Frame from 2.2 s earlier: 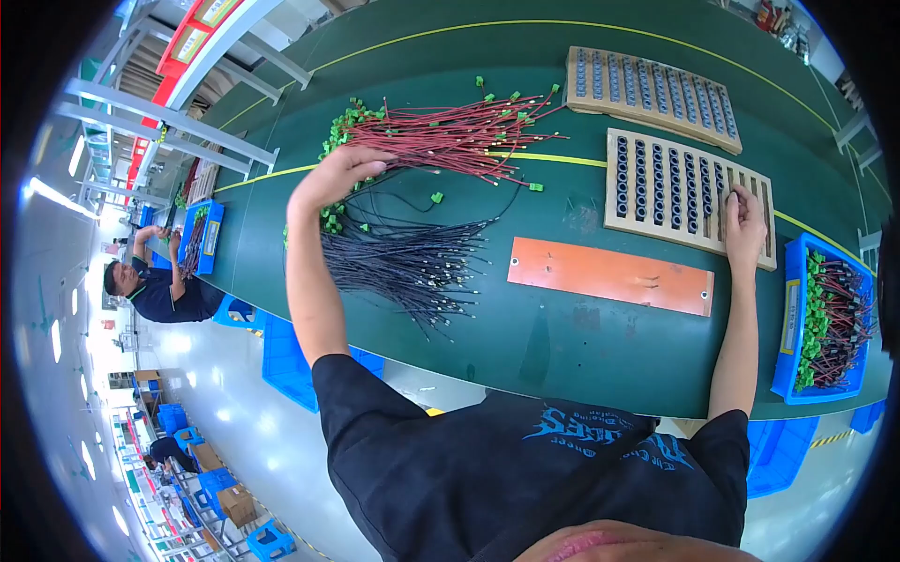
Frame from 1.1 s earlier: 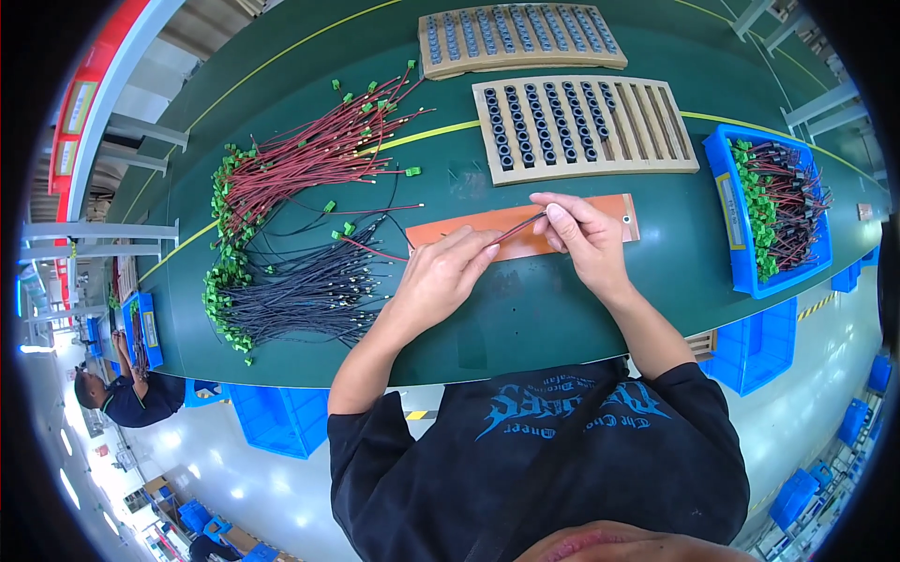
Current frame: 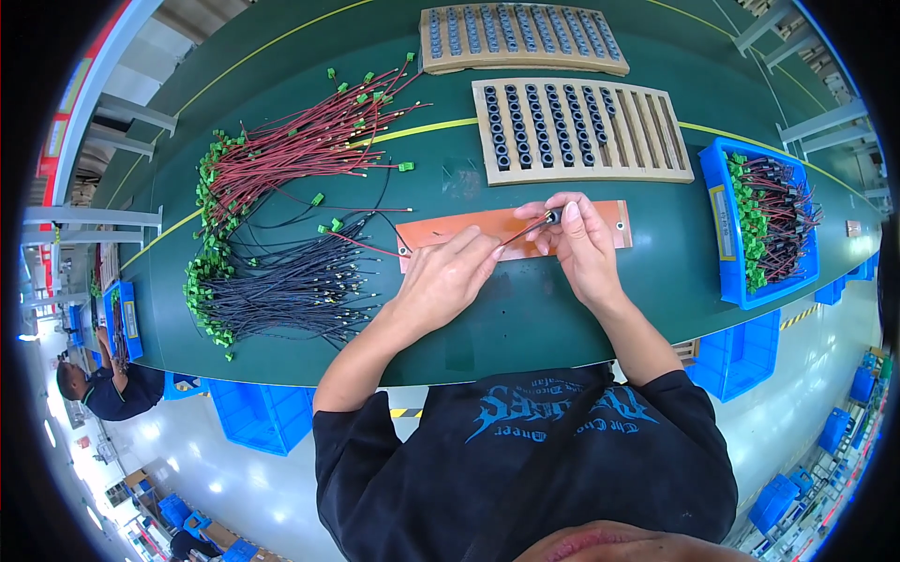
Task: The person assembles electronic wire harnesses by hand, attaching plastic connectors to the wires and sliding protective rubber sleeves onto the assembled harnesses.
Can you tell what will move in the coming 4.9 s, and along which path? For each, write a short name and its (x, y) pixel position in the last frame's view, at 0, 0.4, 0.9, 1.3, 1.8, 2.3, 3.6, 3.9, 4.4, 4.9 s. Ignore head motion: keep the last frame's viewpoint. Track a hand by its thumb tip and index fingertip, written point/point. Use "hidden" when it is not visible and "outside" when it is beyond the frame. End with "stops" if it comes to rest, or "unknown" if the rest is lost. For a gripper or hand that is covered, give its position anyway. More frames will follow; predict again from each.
red and black wire pair with green connectors: (492, 249) (494, 243) (484, 220) (524, 218) (526, 219) (518, 214) (531, 211) stops
black cylindrical sleeve: (553, 216) (552, 219) (576, 202) (573, 206) (536, 214) (515, 214) stops
left hand: (495, 254)/(489, 250) (495, 251)/(493, 244) (463, 230)/(465, 219) (474, 237)/(472, 228) (436, 270)/(437, 232) (414, 237)/(413, 220) (456, 291)/(460, 269) (434, 269)/(436, 254) (428, 249)/(414, 208) (436, 241)/(434, 204)
right hand: (572, 203)/(546, 206) (553, 211)/(541, 199) (597, 193)/(566, 180) (592, 200)/(562, 186) (551, 201)/(531, 208) (528, 206)/(508, 207) (523, 204)/(507, 204) stops

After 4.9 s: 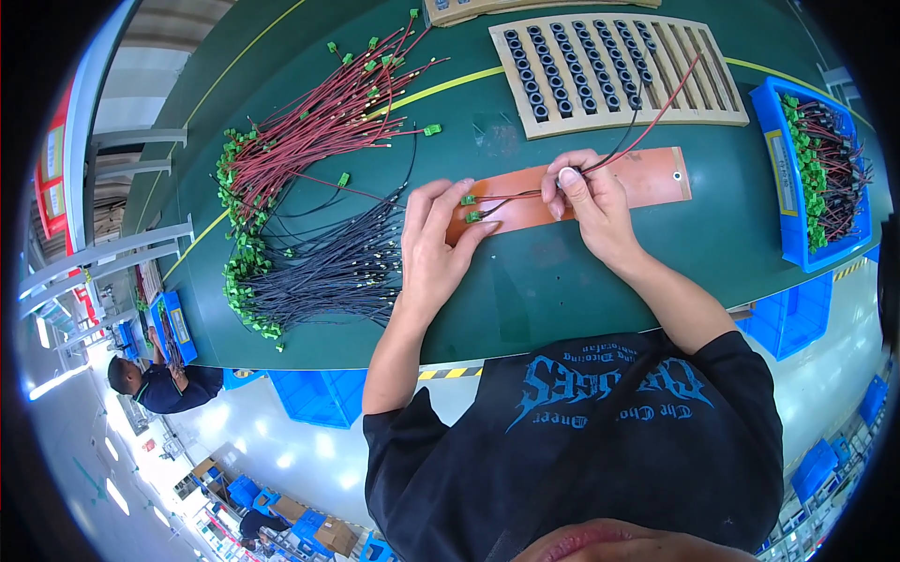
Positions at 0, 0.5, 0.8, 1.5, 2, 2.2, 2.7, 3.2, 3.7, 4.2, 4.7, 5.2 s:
red and black wire pair with green connectors: (579, 174) (585, 176) (583, 187) (575, 162) (546, 170) (546, 173) (554, 206) (591, 173) stops
black cylindrical sleeve: (560, 183) (562, 186) (563, 194) (566, 187) (567, 182) (563, 186) (570, 199) (622, 168) (610, 178) stops
left hand: (477, 215)/(469, 177) (505, 212)/(504, 172) (510, 213)/(508, 168) (534, 198)/(544, 173) (417, 165)/(415, 138) (464, 163)/(473, 143) (533, 177)/(539, 158) (553, 181)/(554, 167) (569, 183)/(567, 170) (581, 193)/(580, 181) (578, 192)/(578, 185) (576, 198)/(571, 193)
right hand: (564, 171)/(552, 171) (569, 174)/(560, 178) (555, 198)/(536, 190) (546, 202)/(540, 169) (546, 186)/(545, 189) (542, 187)/(538, 190) (556, 206)/(556, 194) (623, 170)/(610, 158) (618, 170)/(603, 163) (616, 171)/(604, 164) (618, 168)/(624, 165) (618, 170)/(625, 168)

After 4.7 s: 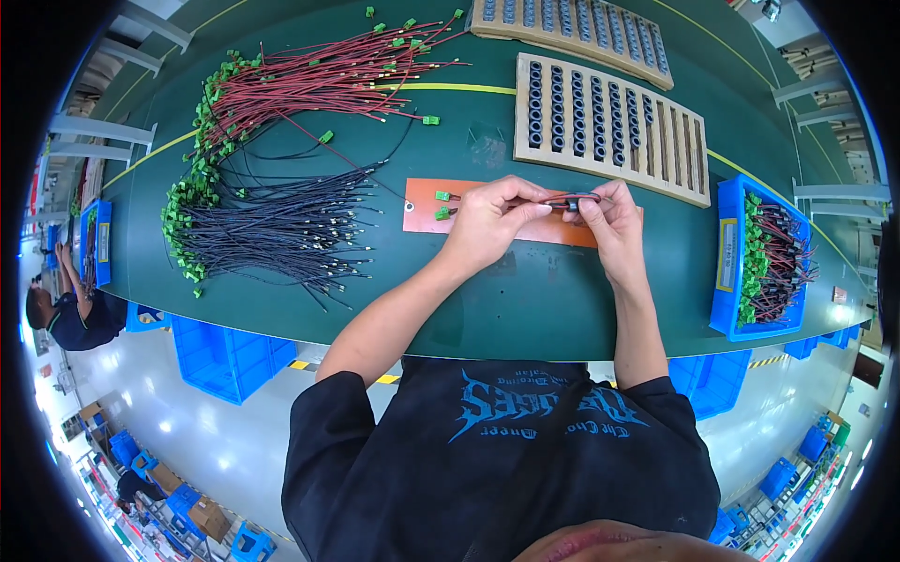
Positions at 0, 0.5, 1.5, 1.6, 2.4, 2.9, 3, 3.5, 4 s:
red and black wire pair with green connectors: (560, 202) (559, 203) (566, 203) (568, 202) (567, 216) (566, 212) (566, 212) (565, 211) (564, 227)
black cylindrical sleeve: (572, 204) (572, 206) (569, 209) (568, 209) (565, 211) (563, 218) stops
left hand: (542, 209)/(544, 203) (539, 214)/(536, 208) (556, 220)/(553, 217) (551, 215)/(546, 214) (555, 231)/(549, 222) (553, 227)/(542, 219) (552, 225)/(541, 219) (549, 222)/(538, 217) (544, 239)/(538, 235)
right hand: (584, 198)/(589, 198) (582, 201)/(588, 201) (580, 215)/(583, 194) (585, 219)/(585, 184) (582, 210)/(580, 195) (584, 221)/(577, 204) (584, 222)/(577, 208) (581, 222)/(579, 209) (579, 214)/(581, 203)

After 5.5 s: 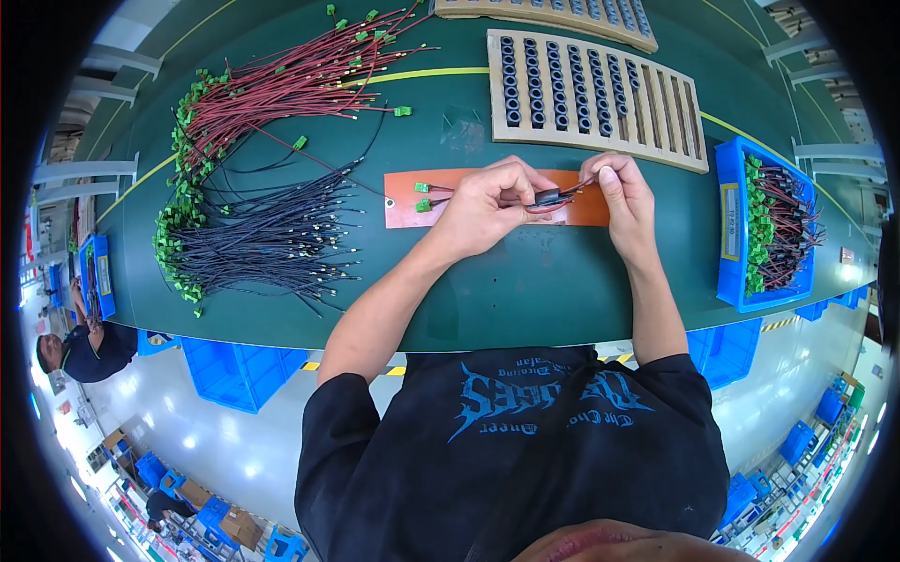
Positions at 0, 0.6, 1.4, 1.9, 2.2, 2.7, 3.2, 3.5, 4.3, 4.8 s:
red and black wire pair with green connectors: (541, 204) (540, 198) (546, 212) (539, 217) (537, 223) (534, 238) (533, 244) (533, 244) (524, 205) (515, 202)
black cylindrical sleeve: (547, 197) (547, 200) (544, 211) (539, 220) (536, 226) (530, 236) (530, 242) (528, 242) (547, 207) (553, 203)
left hand: (543, 214)/(527, 210) (545, 217)/(533, 190) (555, 196)/(560, 200) (552, 207)/(552, 208) (553, 206)/(549, 214) (561, 209)/(557, 217) (560, 209)/(558, 224) (559, 211)/(556, 224) (512, 219)/(526, 184) (423, 222)/(424, 186)
right hand: (600, 170)/(588, 166) (591, 180)/(584, 182) (620, 186)/(610, 182) (585, 183)/(566, 177) (588, 185)/(562, 189) (578, 186)/(558, 193) (578, 190)/(553, 185) (578, 189)/(554, 184) (595, 189)/(595, 198) (600, 192)/(603, 200)

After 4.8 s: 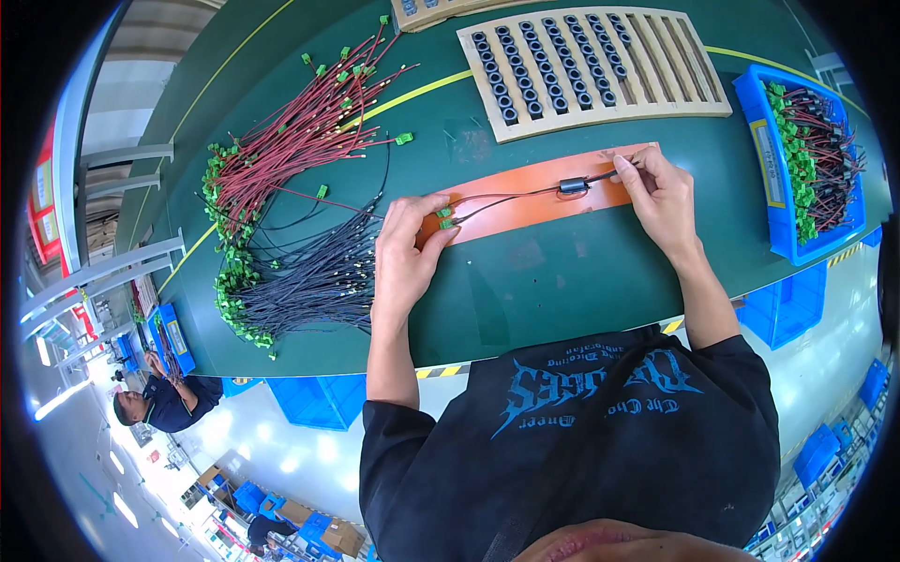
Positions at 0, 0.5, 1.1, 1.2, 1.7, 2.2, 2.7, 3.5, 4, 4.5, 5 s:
black cylindrical sleeve: (572, 185) (571, 187) (572, 188) (566, 189) (555, 194) (557, 193) (567, 189) stops
left hand: (453, 231)/(443, 199) (508, 221)/(504, 187) (574, 206)/(563, 195) (572, 205)/(555, 200) (565, 203)/(545, 182) (565, 200)/(552, 179) (571, 202)/(564, 178) (432, 220)/(437, 203) (442, 234)/(451, 218) (428, 217)/(435, 198) (436, 221)/(437, 194)
right hand: (619, 162)/(624, 169) (616, 160)/(624, 169) (609, 164)/(619, 171) (608, 165)/(618, 172) (607, 165)/(616, 170) (618, 160)/(629, 169) (627, 150)/(641, 162) stops

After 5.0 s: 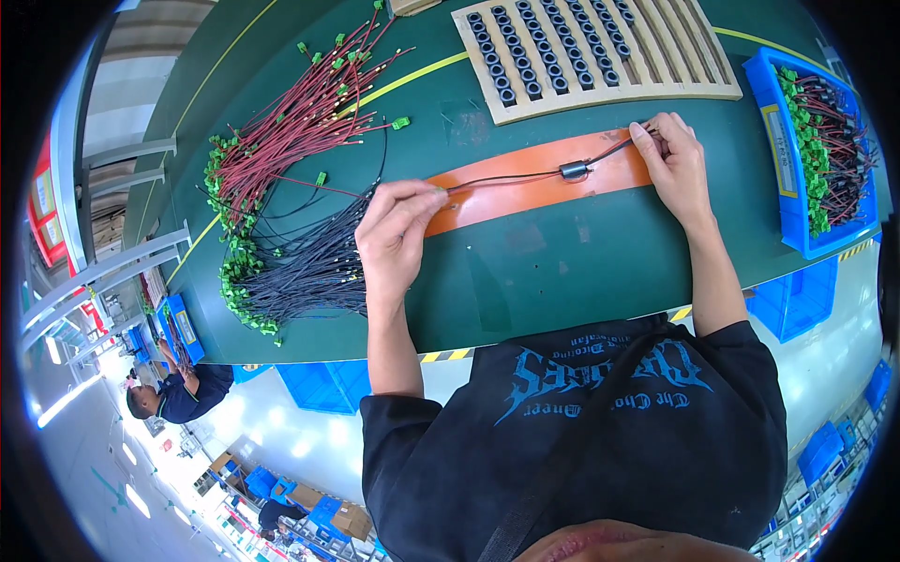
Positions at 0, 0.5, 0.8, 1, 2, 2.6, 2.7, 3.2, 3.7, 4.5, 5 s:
red and black wire pair with green connectors: (540, 174) (539, 176) (544, 173) (550, 179) (548, 180) (550, 179) (548, 179) (557, 175) (562, 175) (563, 177) (568, 167)
left hand: (434, 207)/(433, 180) (443, 219)/(427, 181) (488, 206)/(482, 171) (563, 197)/(564, 156) (573, 179)/(573, 146) (621, 157)/(612, 162) (622, 155)/(612, 156) (575, 189)/(569, 158) (571, 172)/(566, 167) (566, 187)/(563, 177) (625, 157)/(623, 147)
right hand: (633, 128)/(646, 140) (633, 130)/(645, 140) (635, 128)/(647, 138) (633, 129)/(645, 139) (631, 140)/(642, 149) (628, 144)/(639, 151) (632, 142)/(643, 148) (635, 135)/(649, 147) (639, 142)/(654, 155) (640, 140)/(655, 159) (640, 139)/(649, 151)

